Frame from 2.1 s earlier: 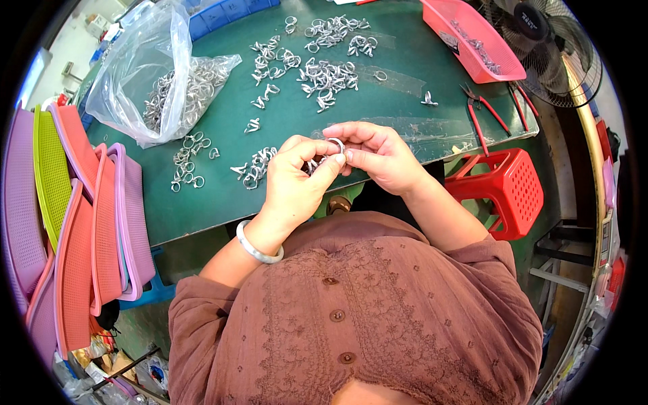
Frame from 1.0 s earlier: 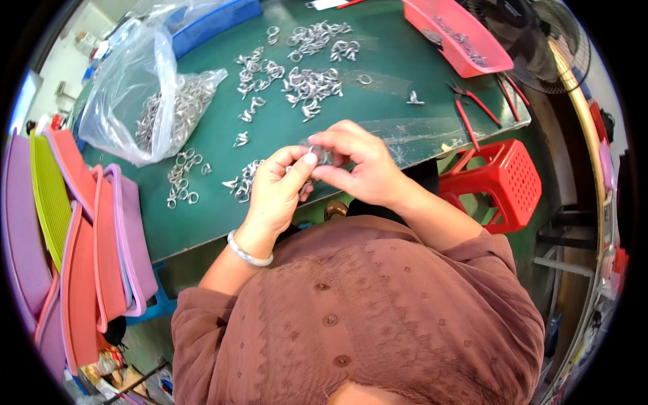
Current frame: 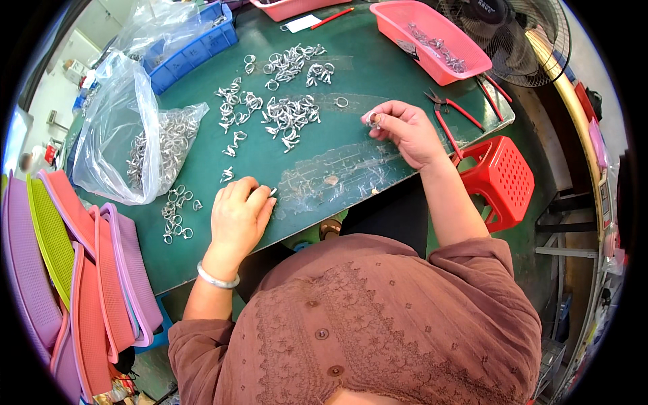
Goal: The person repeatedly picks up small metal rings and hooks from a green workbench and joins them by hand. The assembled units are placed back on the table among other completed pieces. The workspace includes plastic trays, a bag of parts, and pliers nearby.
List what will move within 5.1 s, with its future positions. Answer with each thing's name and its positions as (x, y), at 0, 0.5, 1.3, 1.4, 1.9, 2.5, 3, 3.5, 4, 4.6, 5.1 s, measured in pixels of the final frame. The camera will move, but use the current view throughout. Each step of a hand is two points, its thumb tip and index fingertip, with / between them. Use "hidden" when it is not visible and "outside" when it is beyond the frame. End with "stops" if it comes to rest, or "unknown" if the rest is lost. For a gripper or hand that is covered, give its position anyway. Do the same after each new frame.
silver ring with hook: (372, 122) (349, 136) (340, 135) (338, 136) (334, 137) hidden hidden hidden hidden hidden hidden
left hand: (268, 201)/(266, 193) (267, 205)/(268, 190) (271, 211)/(270, 186) (270, 212)/(270, 186) (271, 213)/(269, 187) (269, 215)/(265, 186) (283, 223)/(281, 188) (271, 222)/(272, 193) (259, 214)/(254, 194) (234, 191)/(217, 170) (232, 189)/(230, 187)
right hand: (376, 118)/(372, 119) (357, 126)/(348, 131) (350, 128)/(347, 130) (347, 129)/(344, 131) (345, 129)/(346, 133) (377, 89)/(372, 88) (399, 58)/(400, 39) (283, 160)/(276, 152) (238, 171)/(237, 166) (236, 172)/(244, 179) (240, 167)/(251, 185)

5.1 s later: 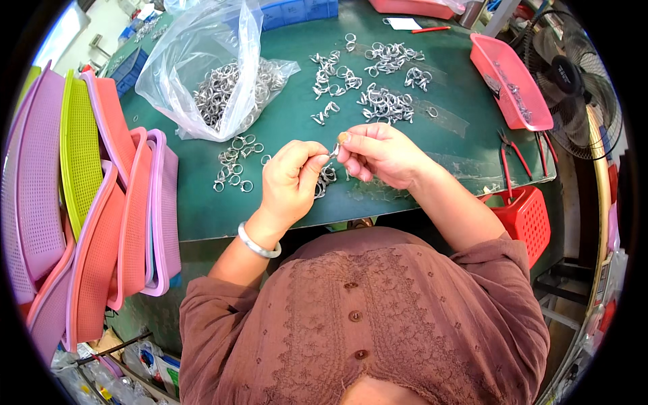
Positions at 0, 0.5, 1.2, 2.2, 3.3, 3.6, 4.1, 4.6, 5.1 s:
silver ring with hook: (331, 107) (331, 107) (331, 107) (331, 107) (335, 140) (334, 144) hidden hidden hidden
silver ring with hook: (319, 118) (319, 118) (319, 118) (319, 118) (319, 118) (319, 118) (319, 118) (321, 128) (333, 136)
left hand: (323, 156)/(322, 153) (331, 158)/(333, 150) (332, 152)/(336, 150) (326, 169)/(323, 169) (339, 152)/(335, 132) (339, 155)/(333, 135) (325, 172)/(320, 158) (313, 150)/(304, 131) (327, 145)/(325, 142)
right hand: (342, 137)/(345, 158) (353, 140)/(349, 153) (353, 153)/(348, 155) (355, 119)/(352, 108) (352, 146)/(342, 133) (354, 146)/(340, 134) (340, 125)/(331, 106) (326, 127)/(322, 126) (339, 129)/(333, 136)

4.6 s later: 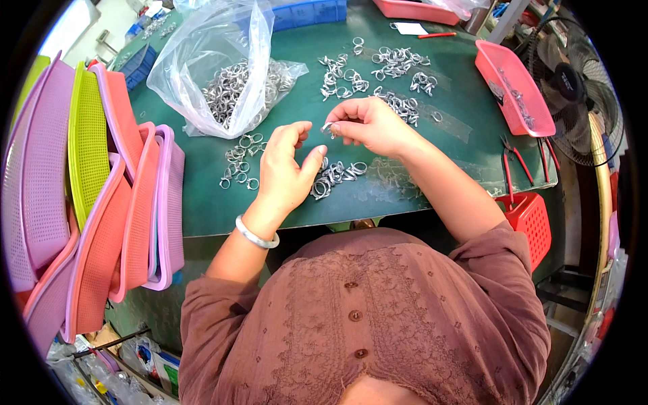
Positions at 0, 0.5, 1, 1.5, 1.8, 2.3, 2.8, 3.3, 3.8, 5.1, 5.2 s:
silver ring with hook: (329, 129) (343, 137) (343, 138) (345, 151) (349, 155) hidden hidden hidden hidden hidden hidden
silver ring with hook: hidden hidden hidden (384, 137) (388, 136) (407, 141) (404, 149) (398, 147) hidden (375, 165) (375, 165)
silver ring with hook: hidden hidden hidden hidden hidden (388, 124) (388, 124) (388, 124) (381, 125) (378, 150) (378, 150)
left hand: (321, 150)/(313, 131) (334, 145)/(333, 143) (329, 135)/(334, 143) (337, 157)/(337, 155) (336, 159)/(333, 157) (386, 157)/(387, 143) (390, 152)/(393, 149) (385, 146)/(390, 154) (374, 173)/(374, 169) (365, 155)/(361, 142) (364, 154)/(360, 142)
right hand: (334, 128)/(330, 127) (347, 130)/(341, 137) (359, 133)/(350, 140) (388, 128)/(386, 118) (393, 136)/(394, 131) (411, 138)/(406, 137) (418, 151)/(407, 145) (413, 151)/(402, 146) (391, 140)/(385, 129) (392, 146)/(385, 139) (391, 145)/(385, 138)

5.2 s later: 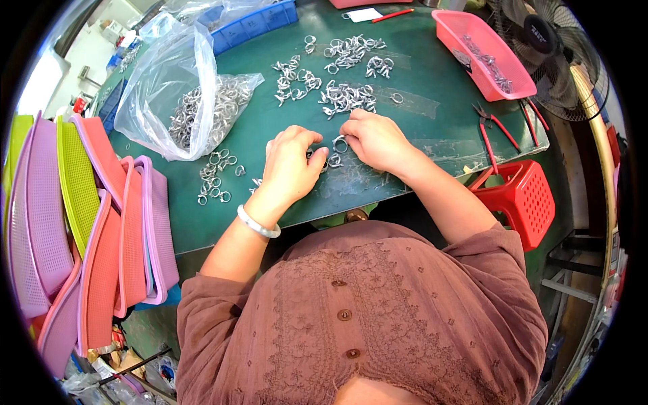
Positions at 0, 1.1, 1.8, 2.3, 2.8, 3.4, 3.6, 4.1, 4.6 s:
silver ring with hook: (340, 144) (343, 139) (393, 88) (480, 67) hidden hidden hidden hidden hidden
left hand: (322, 151)/(317, 140) (332, 145)/(334, 138) (318, 150)/(316, 142) (314, 155)/(313, 147) (334, 177)/(343, 155) (333, 177)/(337, 157) (339, 165)/(340, 145) (333, 169)/(334, 153) (340, 171)/(340, 155)
right hand: (352, 137)/(345, 130) (343, 136)/(342, 142) (406, 84)/(401, 82) (485, 77)/(491, 64) (497, 64)/(503, 54) (395, 109)/(393, 99) (390, 108)/(385, 98) (400, 104)/(393, 101) (402, 92)/(388, 80)

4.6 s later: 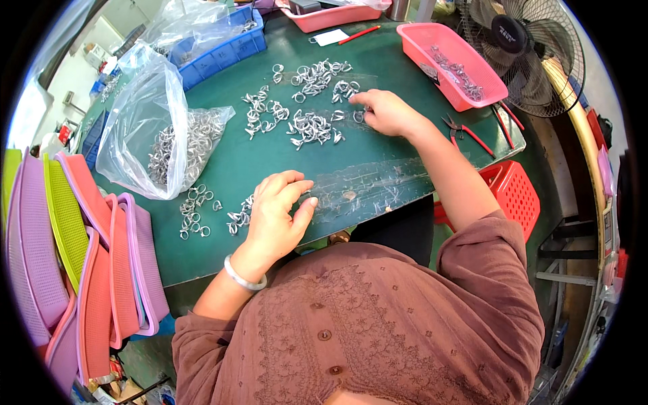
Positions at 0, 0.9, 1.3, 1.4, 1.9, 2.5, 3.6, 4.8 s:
plain silver ring: (358, 116) (300, 183) hidden hidden hidden hidden hidden hidden
silver ring with hook: (337, 136) (337, 136) (337, 136) (337, 136) (341, 138) (340, 153) (339, 157) (316, 178)
bunch of silver rings with hooks: (241, 214) (241, 214) (241, 214) (241, 214) (241, 214) (271, 203) (238, 188) (240, 190)
left hand: (310, 202)/(309, 185) (279, 164)/(312, 161) (217, 184)/(222, 177) (222, 193)/(224, 183) (204, 206)/(206, 195) (299, 216)/(284, 172) (304, 197)/(299, 166) (312, 187)/(309, 178)
right hand: (369, 114)/(355, 103) (316, 185)/(300, 172) (342, 141)/(335, 130) (352, 133)/(345, 124) (346, 142)/(340, 134) (346, 153)/(342, 144) (345, 155)/(341, 150) (332, 181)/(323, 170)

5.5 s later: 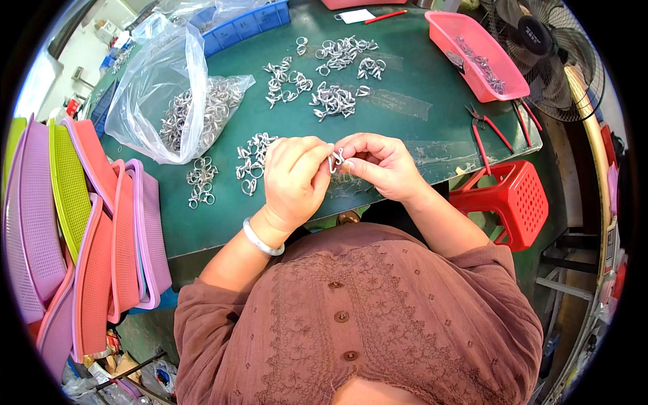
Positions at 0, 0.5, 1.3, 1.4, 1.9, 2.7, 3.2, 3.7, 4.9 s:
silver ring with hook: (336, 159) (335, 156) (328, 156) (328, 155) (329, 153) (333, 148) (330, 148) (324, 150) (325, 158)
left hand: (322, 159)/(327, 145) (341, 169)/(340, 158) (321, 164)/(329, 154) (318, 160)/(328, 153) (312, 151)/(324, 146) (323, 147)/(334, 145) (319, 148)/(326, 139) (318, 150)/(325, 141) (317, 154)/(322, 144)
right hand: (349, 164)/(343, 154) (349, 161)/(342, 142) (342, 158)/(338, 134) (342, 156)/(337, 133) (340, 153)/(335, 132) (345, 150)/(337, 132) (342, 156)/(339, 127) (336, 160)/(336, 123) (337, 161)/(334, 147)

